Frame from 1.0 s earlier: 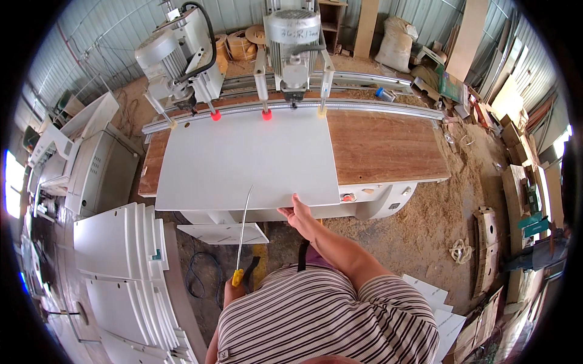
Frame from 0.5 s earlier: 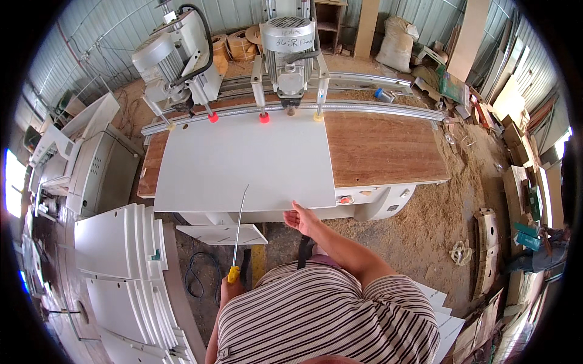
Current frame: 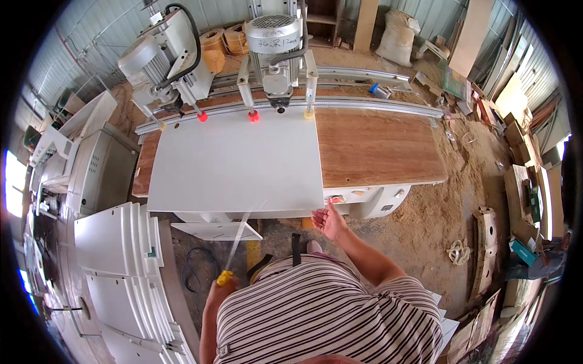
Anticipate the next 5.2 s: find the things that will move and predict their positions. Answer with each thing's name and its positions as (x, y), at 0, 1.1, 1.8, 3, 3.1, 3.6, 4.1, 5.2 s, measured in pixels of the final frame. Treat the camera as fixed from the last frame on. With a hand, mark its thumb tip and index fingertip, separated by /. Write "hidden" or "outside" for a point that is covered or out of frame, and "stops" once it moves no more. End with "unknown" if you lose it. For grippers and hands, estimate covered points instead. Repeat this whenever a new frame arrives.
white panel with two drilled holes: (237, 161) (232, 165) (203, 218) (139, 292) (140, 300) (128, 302) (128, 302) hidden
yellow air blow gun with long nozzle: (224, 277) (253, 245) (206, 284) (162, 351) (161, 355) (155, 348) (151, 335) (189, 297)
left hand: (230, 274)/(231, 281) (265, 244)/(266, 246) (213, 279)/(216, 280) (160, 344)/(163, 344) (159, 349)/(162, 349) (155, 344)/(156, 347) (150, 330)/(153, 333) (194, 307)/(192, 306)
right hand: (330, 200)/(317, 211) (321, 189)/(319, 190) (295, 197)/(292, 201) (129, 255)/(136, 254) (124, 266)/(131, 264) (137, 294)/(126, 286) (139, 292)/(134, 291) (276, 316)/(279, 317)

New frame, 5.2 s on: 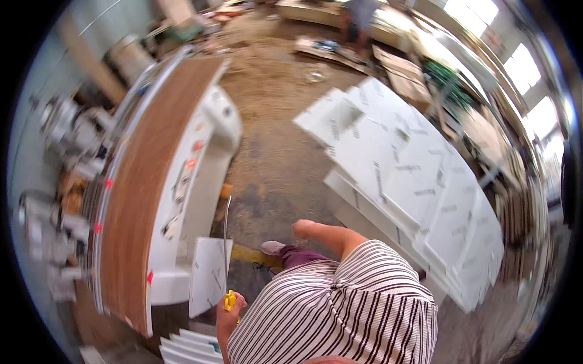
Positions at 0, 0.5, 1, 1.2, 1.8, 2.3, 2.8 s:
yellow air blow gun with long nozzle: (230, 299) (311, 259) (351, 207) (359, 198) (356, 207) stops
left hand: (243, 299)/(242, 302) (321, 266)/(312, 266) (356, 216)/(352, 217) (363, 207)/(361, 206) (359, 216)/(356, 214) stops
right hand: (297, 238)/(300, 236) (346, 260)/(349, 261) (407, 234)/(417, 233) (419, 241)/(429, 242) (419, 236)/(415, 238) (418, 228)/(417, 229) (426, 221)/(421, 221)

